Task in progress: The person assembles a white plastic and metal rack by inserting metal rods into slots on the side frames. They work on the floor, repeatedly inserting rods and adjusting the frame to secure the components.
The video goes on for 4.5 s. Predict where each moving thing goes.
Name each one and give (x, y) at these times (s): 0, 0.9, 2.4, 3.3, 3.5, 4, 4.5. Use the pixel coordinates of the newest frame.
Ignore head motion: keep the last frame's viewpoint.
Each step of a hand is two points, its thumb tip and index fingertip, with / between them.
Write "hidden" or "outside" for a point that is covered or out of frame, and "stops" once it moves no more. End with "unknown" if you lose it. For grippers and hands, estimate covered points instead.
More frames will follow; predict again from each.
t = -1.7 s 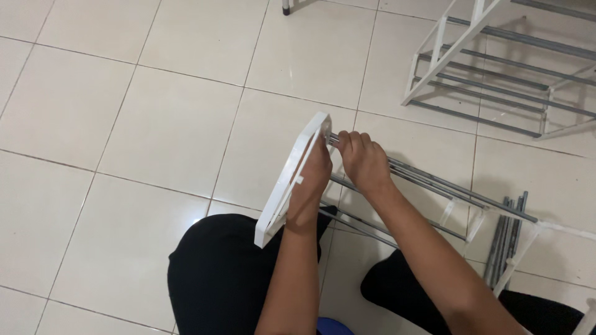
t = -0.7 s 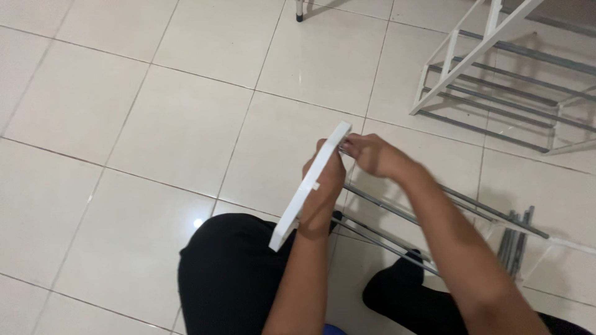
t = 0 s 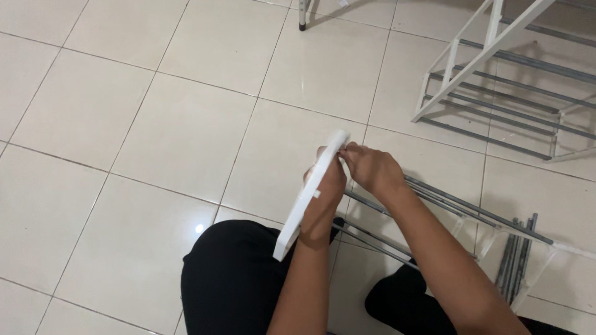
partly assembled white plastic and metal rack: (424, 219) (406, 207) (398, 196) (372, 194) (371, 194) stops
grey metal rod: (447, 196) (431, 184) (432, 162) (415, 163) (415, 164) (412, 165) (405, 166)
left hand: (334, 154)/(333, 148) (334, 162)/(322, 140) (404, 183)/(404, 158) (519, 195)/(500, 194) (523, 199)/(499, 197) (527, 191)/(512, 189) (514, 196)/(507, 193)
right hand: (343, 152)/(352, 157) (475, 230)/(502, 221) (506, 213)/(546, 208) (543, 195)/(546, 197) (546, 193)/(545, 197) (550, 188)/(553, 192) (549, 189)/(549, 192)

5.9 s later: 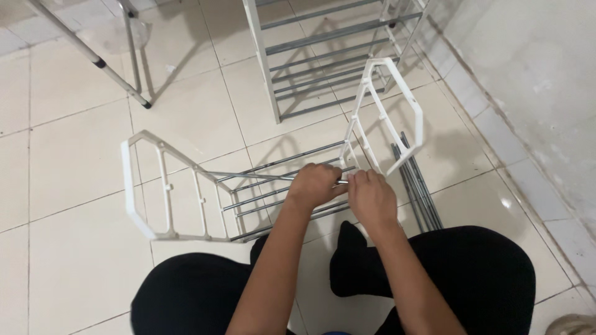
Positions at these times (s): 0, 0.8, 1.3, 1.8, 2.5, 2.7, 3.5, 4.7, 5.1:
partly assembled white plastic and metal rack: (277, 191) (277, 191) (277, 191) (277, 191) (277, 191) (277, 191) (277, 191) (292, 199) (303, 198)
grey metal rod: (284, 179) (441, 204) (469, 205) (447, 210) (427, 192) (427, 192) hidden hidden hidden
left hand: (345, 186)/(333, 183) (452, 209)/(437, 200) (410, 213)/(396, 207) (411, 193)/(407, 181) (397, 203)/(396, 190) (395, 203)/(395, 191) (384, 220)/(384, 209) (235, 248)/(224, 243) (235, 238)/(225, 224)
right hand: (350, 176)/(358, 183) (502, 216)/(503, 204) (495, 212)/(507, 211) (445, 217)/(441, 213) (424, 201)/(429, 198) (423, 199)/(429, 197) (392, 206)/(394, 198) (275, 237)/(282, 234) (286, 225)/(295, 221)

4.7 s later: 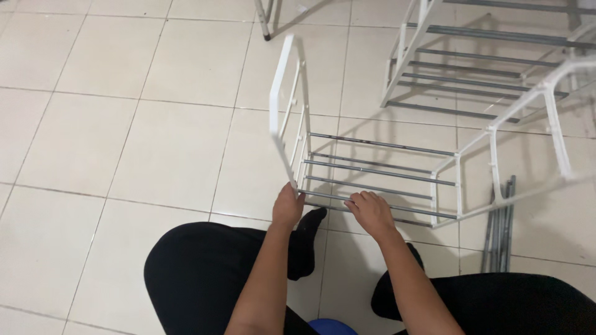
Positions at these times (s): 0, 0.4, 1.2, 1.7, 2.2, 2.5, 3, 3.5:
partly assembled white plastic and metal rack: (377, 175) (399, 179) (409, 209) (411, 199) (405, 203) (401, 202) (405, 207) (405, 201)
left hand: (303, 195)/(294, 185) (318, 185)/(313, 168) (326, 155)/(326, 174) (329, 153)/(329, 169) (333, 154)/(331, 164) (334, 153)/(332, 161) stops
right hand: (347, 203)/(354, 203) (373, 197)/(381, 197) (350, 189)/(355, 181) (345, 178)/(355, 182) (343, 176)/(354, 186) (334, 176)/(343, 176) (336, 170)/(348, 187) (340, 185)/(353, 185)

